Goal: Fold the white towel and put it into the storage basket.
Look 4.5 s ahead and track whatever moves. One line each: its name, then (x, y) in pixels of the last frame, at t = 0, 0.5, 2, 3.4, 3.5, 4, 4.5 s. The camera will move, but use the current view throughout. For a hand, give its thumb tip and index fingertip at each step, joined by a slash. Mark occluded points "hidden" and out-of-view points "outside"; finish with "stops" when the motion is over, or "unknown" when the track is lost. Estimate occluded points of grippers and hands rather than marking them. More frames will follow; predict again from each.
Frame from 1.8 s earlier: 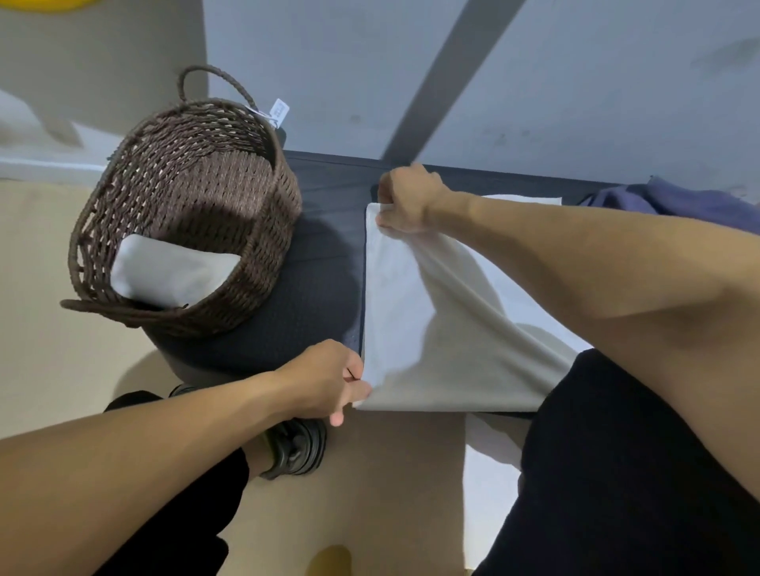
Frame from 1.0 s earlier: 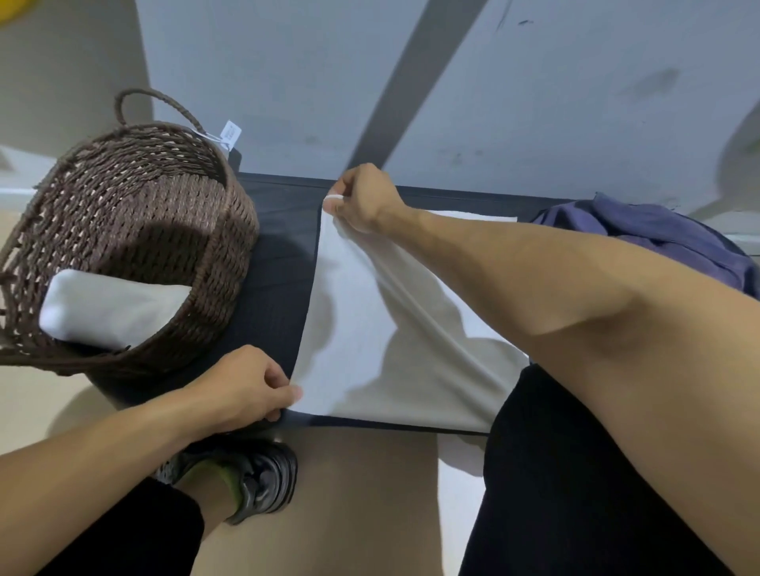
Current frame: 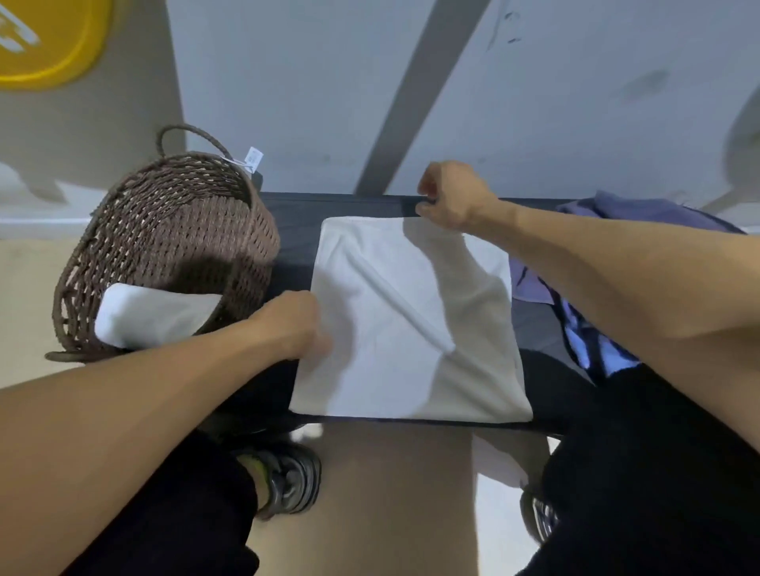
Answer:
white towel: (412, 316) (412, 315) (408, 312) (412, 301) stops
left hand: (323, 342)/(310, 341) (348, 263)/(340, 219) (337, 230)/(320, 222) (362, 196)/(359, 185) (399, 227)/(396, 216) (406, 345)/(422, 281) (372, 381)/(365, 353)
right hand: (426, 203)/(424, 194) (486, 232)/(496, 239) (476, 217)/(481, 221) (507, 211)/(514, 207) (507, 254)/(512, 251) (501, 381)/(520, 378) (503, 378)/(541, 378)

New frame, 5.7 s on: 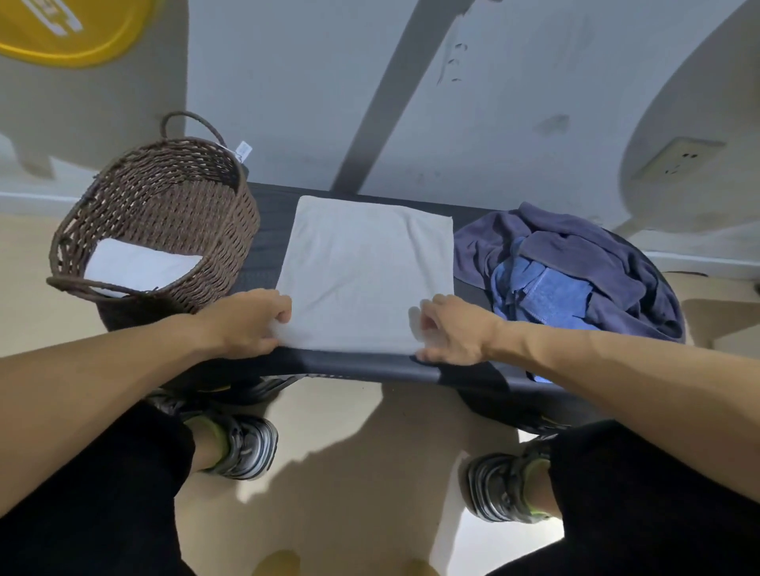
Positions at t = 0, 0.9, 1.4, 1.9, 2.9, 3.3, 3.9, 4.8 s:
white towel: (366, 276) (367, 266) (369, 268) (358, 326) (355, 309) (353, 309) (357, 305) (366, 329)
left hand: (275, 339)/(280, 326) (368, 310)/(352, 318) (317, 328)/(323, 320) (278, 353)/(276, 351) (278, 271)/(280, 277) (268, 274)/(273, 276) (278, 263)/(284, 269) (261, 343)/(252, 349)
right hand: (418, 351)/(430, 326) (390, 349)/(395, 305) (435, 326)/(437, 319) (454, 393)/(456, 379) (437, 287)/(443, 297) (443, 284)/(444, 296) (450, 279)/(446, 296) (462, 367)/(469, 361)

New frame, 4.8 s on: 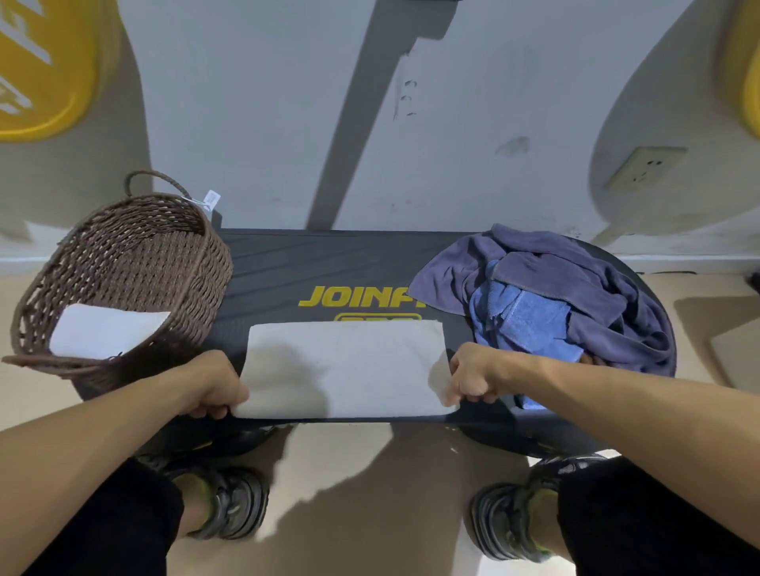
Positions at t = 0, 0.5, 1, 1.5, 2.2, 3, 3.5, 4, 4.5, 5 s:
white towel: (347, 369) (356, 379) (356, 379) (350, 393) (309, 377) (294, 376) (302, 367) (363, 379) (373, 340) (364, 326)
left hand: (238, 396)/(229, 403) (345, 385)/(346, 348) (381, 402)/(397, 347) (401, 358)/(392, 347) (299, 352)/(298, 359) (277, 373)/(250, 387) (289, 380)/(274, 375) (365, 346)/(362, 314) (375, 302)/(370, 277) (372, 283)/(366, 267)
right hand: (447, 401)/(454, 394) (433, 372)/(457, 387) (428, 368)/(439, 368) (411, 397)/(430, 381) (345, 377)/(339, 367) (311, 411)/(311, 390) (331, 386)/(322, 348) (371, 381)/(377, 300) (388, 322)/(406, 291) (411, 344)/(416, 313)

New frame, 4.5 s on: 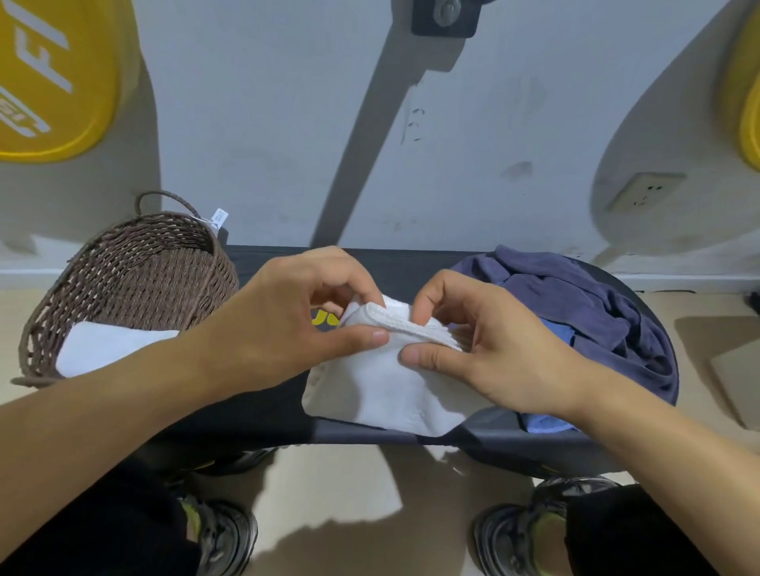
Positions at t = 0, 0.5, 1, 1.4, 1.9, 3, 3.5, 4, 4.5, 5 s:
white towel: (386, 374) (377, 360) (379, 349) (400, 362) (429, 312) (382, 386) (379, 393) stops
left hand: (388, 337)/(383, 312) (386, 319)/(381, 303) (372, 295)/(355, 254) (361, 305)/(360, 251) (392, 311)/(404, 306) (353, 423)/(341, 419) (349, 405)/(334, 424) (377, 457)/(372, 421) (347, 429)/(350, 425) (335, 377)/(333, 384)
right hand: (401, 355)/(419, 325) (424, 379)/(428, 346) (412, 356)/(427, 327) (451, 348)/(451, 346) (466, 234)/(438, 257) (404, 394)/(430, 411) (417, 410)/(436, 432) (391, 452)/(386, 407) (412, 422)/(402, 403) (402, 399)/(405, 384)

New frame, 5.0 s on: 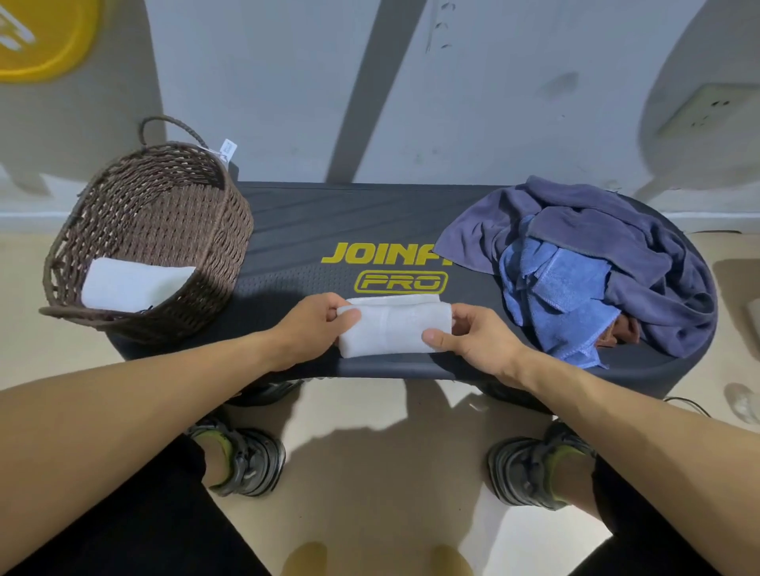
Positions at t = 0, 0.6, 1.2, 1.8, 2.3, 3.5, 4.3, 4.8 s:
white towel: (394, 327) (395, 329) (392, 334) (402, 312) (467, 315) (304, 253) (321, 245) (284, 246)
left hand: (356, 313)/(353, 321) (373, 307)/(342, 307) (367, 319)/(334, 342) (407, 293)/(377, 267) (473, 257)/(469, 254) (246, 151)/(233, 206) (259, 163)/(270, 199) (263, 151)/(270, 174)
right hand: (424, 336)/(427, 321) (425, 311)/(445, 323) (420, 314)/(450, 329) (434, 331)/(452, 318) (430, 334)/(435, 285) (292, 309)/(337, 270) (349, 267)/(355, 205) (256, 290)/(271, 208)

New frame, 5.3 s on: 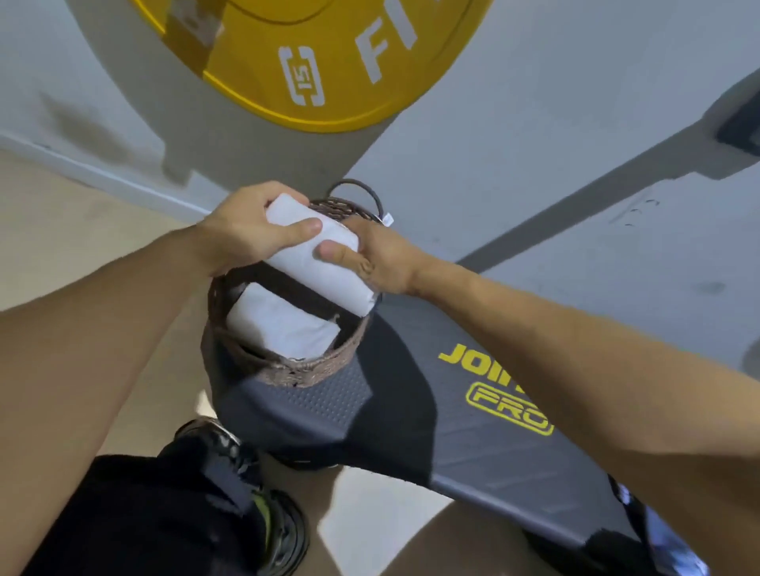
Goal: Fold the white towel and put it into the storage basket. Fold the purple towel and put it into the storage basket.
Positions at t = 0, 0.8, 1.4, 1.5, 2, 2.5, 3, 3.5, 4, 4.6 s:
white towel: (321, 254) (312, 299) (309, 284) stops
purple towel: (629, 505) (629, 505) (629, 505) (629, 505) outside outside outside (756, 487) (731, 460) (715, 458)
left hand: (320, 225)/(307, 207) (305, 267)/(286, 248) (499, 278)/(499, 287) (570, 336)/(567, 346) (740, 484)/(716, 433) outside/(750, 407) outside (686, 399)/(651, 382) (643, 365)/(593, 359) (552, 389)/(533, 358)
right hand: (315, 247)/(330, 247) (340, 313)/(341, 284) (616, 373)/(613, 367) (684, 430)/(682, 428) (734, 486)/(739, 469) outside outside (668, 473)/(652, 442) (634, 364)/(661, 360) (675, 374)/(682, 363)

